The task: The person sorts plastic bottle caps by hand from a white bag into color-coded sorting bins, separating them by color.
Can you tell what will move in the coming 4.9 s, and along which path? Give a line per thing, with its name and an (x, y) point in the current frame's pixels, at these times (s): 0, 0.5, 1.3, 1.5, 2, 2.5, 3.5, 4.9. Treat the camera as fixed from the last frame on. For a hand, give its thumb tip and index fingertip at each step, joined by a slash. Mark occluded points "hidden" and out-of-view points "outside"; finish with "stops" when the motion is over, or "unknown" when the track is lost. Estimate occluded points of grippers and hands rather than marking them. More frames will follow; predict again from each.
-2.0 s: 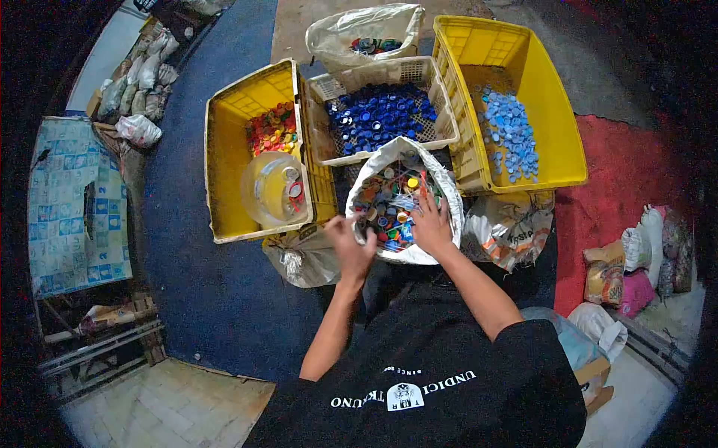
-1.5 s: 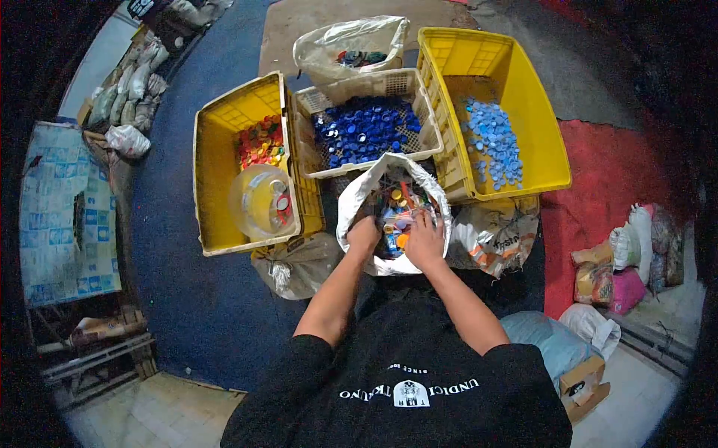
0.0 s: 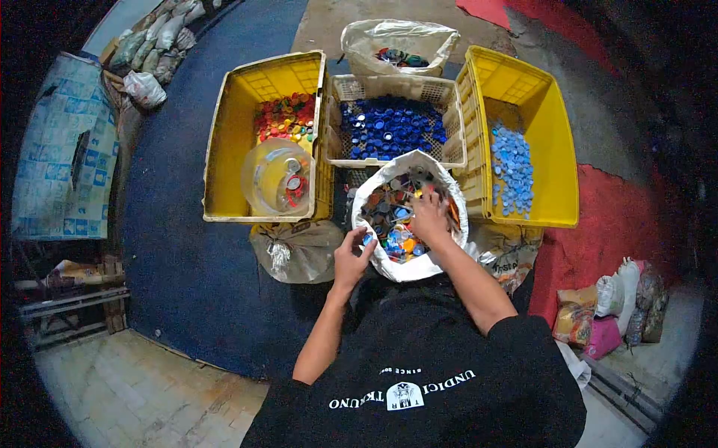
light blue bottle cap: hidden hidden (426, 217) (426, 216) (421, 214) (355, 242) (402, 233) hidden
left hand: (374, 240)/(366, 232) (381, 238)/(376, 227) (391, 219)/(400, 227) (395, 220)/(402, 228) (389, 221)/(393, 224) (345, 227)/(355, 229) (392, 213)/(408, 220) (388, 279)/(393, 277)
right hand: (416, 218)/(415, 199) (404, 219)/(408, 212) (435, 215)/(429, 211) (432, 221)/(431, 214) (419, 226)/(425, 207) (404, 212)/(406, 202) (426, 238)/(429, 225) (407, 233)/(409, 230)

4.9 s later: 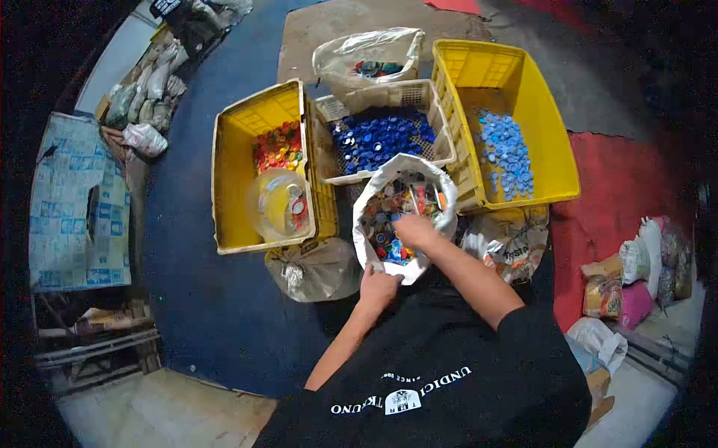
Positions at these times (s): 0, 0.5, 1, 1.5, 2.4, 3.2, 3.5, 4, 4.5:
left hand: (393, 283)/(398, 281) (408, 284)/(401, 273) (394, 246)/(399, 221) (390, 246)/(387, 235) (404, 240)/(397, 221) (380, 249)/(379, 253) (397, 253)/(396, 247) (400, 249)/(390, 254) (398, 260)/(389, 255)
right hand: (403, 236)/(406, 233) (404, 231)/(405, 229) (414, 260)/(415, 255) (416, 247)/(424, 245) (406, 224)/(402, 224) (412, 254)/(412, 247) (420, 272)/(418, 265) (399, 233)/(397, 228) (408, 242)/(410, 242)

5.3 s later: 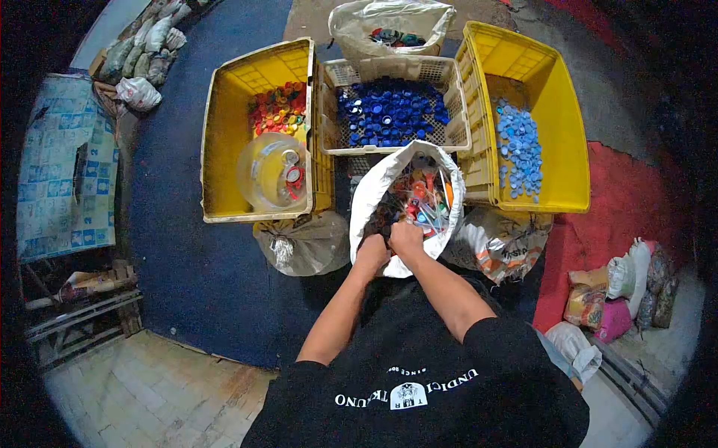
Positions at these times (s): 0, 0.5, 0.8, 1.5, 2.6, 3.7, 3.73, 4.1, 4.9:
bunch of dark blue bottle caps: hidden hidden hidden (409, 223) (408, 248) hidden hidden hidden hidden
left hand: (391, 250)/(381, 248) (381, 230)/(380, 221) (393, 231)/(384, 226) (412, 232)/(402, 213) (406, 225)/(424, 230) (400, 232)/(400, 228) (399, 233)/(400, 229) (403, 215)/(414, 203) (400, 236)/(403, 223)
right hand: (396, 234)/(398, 236) (394, 230)/(400, 228) (400, 228)/(406, 226) (417, 224)/(420, 219) (411, 257)/(410, 232) (412, 236)/(413, 228) (415, 230)/(418, 220) (412, 254)/(414, 246) (417, 207)/(421, 199)

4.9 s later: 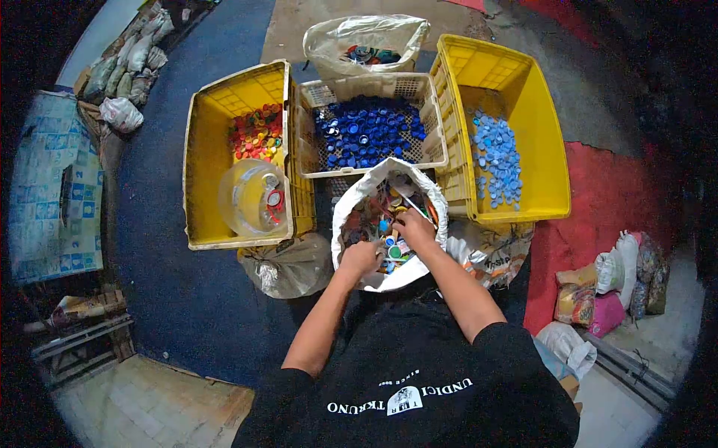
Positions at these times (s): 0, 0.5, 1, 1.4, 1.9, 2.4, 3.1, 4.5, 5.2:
bunch of dark blue bottle caps: hidden hidden hidden (385, 245) (376, 262) (368, 225) hidden hidden hidden
dark blue bottle cap: hidden (394, 229) (398, 236) (402, 242) (407, 249) (394, 219) hidden hidden hidden
left hand: (380, 256)/(383, 243) (381, 239)/(378, 236) (395, 244)/(392, 246) (391, 252)/(388, 234) (372, 247)/(379, 236) (353, 209)/(370, 204) (378, 261)/(377, 249) (365, 224)/(360, 218) (375, 228)/(369, 220)
right hand: (396, 227)/(400, 219) (396, 233)/(402, 229) (397, 254)/(400, 242) (399, 251)/(399, 236) (416, 250)/(404, 241) (400, 203)/(385, 205) (417, 215)/(414, 208) (377, 218)/(375, 208) (398, 224)/(402, 217)

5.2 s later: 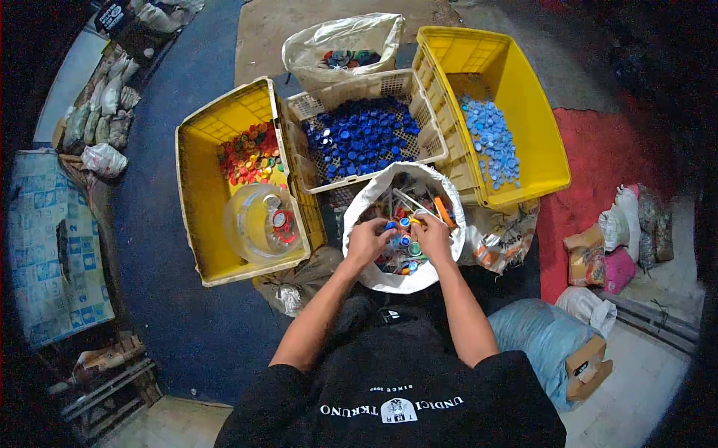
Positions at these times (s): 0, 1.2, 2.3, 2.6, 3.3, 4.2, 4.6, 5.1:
yellow bottle cap: hidden (394, 253) (358, 267) (345, 276) (347, 271) hidden hidden hidden
left hand: (395, 233)/(386, 226) (390, 263)/(394, 260) (343, 250)/(366, 249) (327, 263)/(351, 257) (336, 253)/(357, 253) (318, 253)/(322, 241) (364, 241)/(334, 217) (348, 240)/(338, 227)
right hand: (414, 225)/(417, 217) (409, 265)/(405, 263) (408, 232)/(410, 226) (406, 223)/(409, 219) (353, 279)/(353, 265) (409, 247)/(412, 233) (401, 238)/(399, 229) (406, 244)/(404, 240)

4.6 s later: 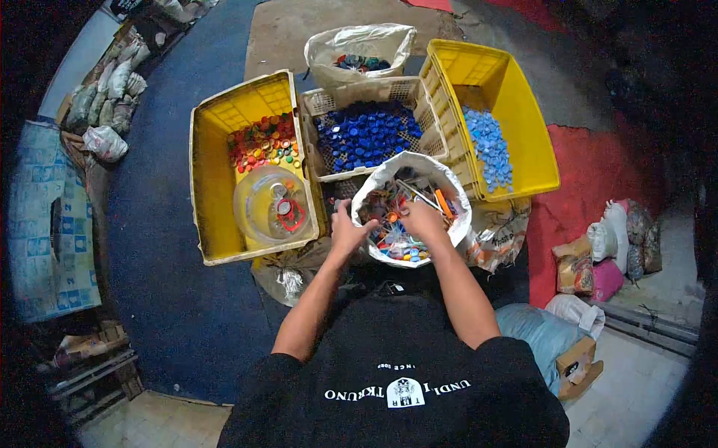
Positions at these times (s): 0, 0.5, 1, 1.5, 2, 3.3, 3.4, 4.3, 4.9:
left hand: (373, 222)/(346, 199) (361, 217)/(352, 204) (380, 248)/(377, 245) (381, 240)/(375, 239) (385, 225)/(379, 221) (385, 241)/(380, 232) (389, 242)/(385, 233) stops
right hand: (409, 219)/(407, 212) (410, 229)/(408, 227) (413, 251)/(416, 246) (424, 217)/(428, 215) (426, 228)/(430, 229) (431, 214)/(435, 215) (435, 212)/(438, 213) (440, 218)/(437, 217) (423, 235)/(430, 229)

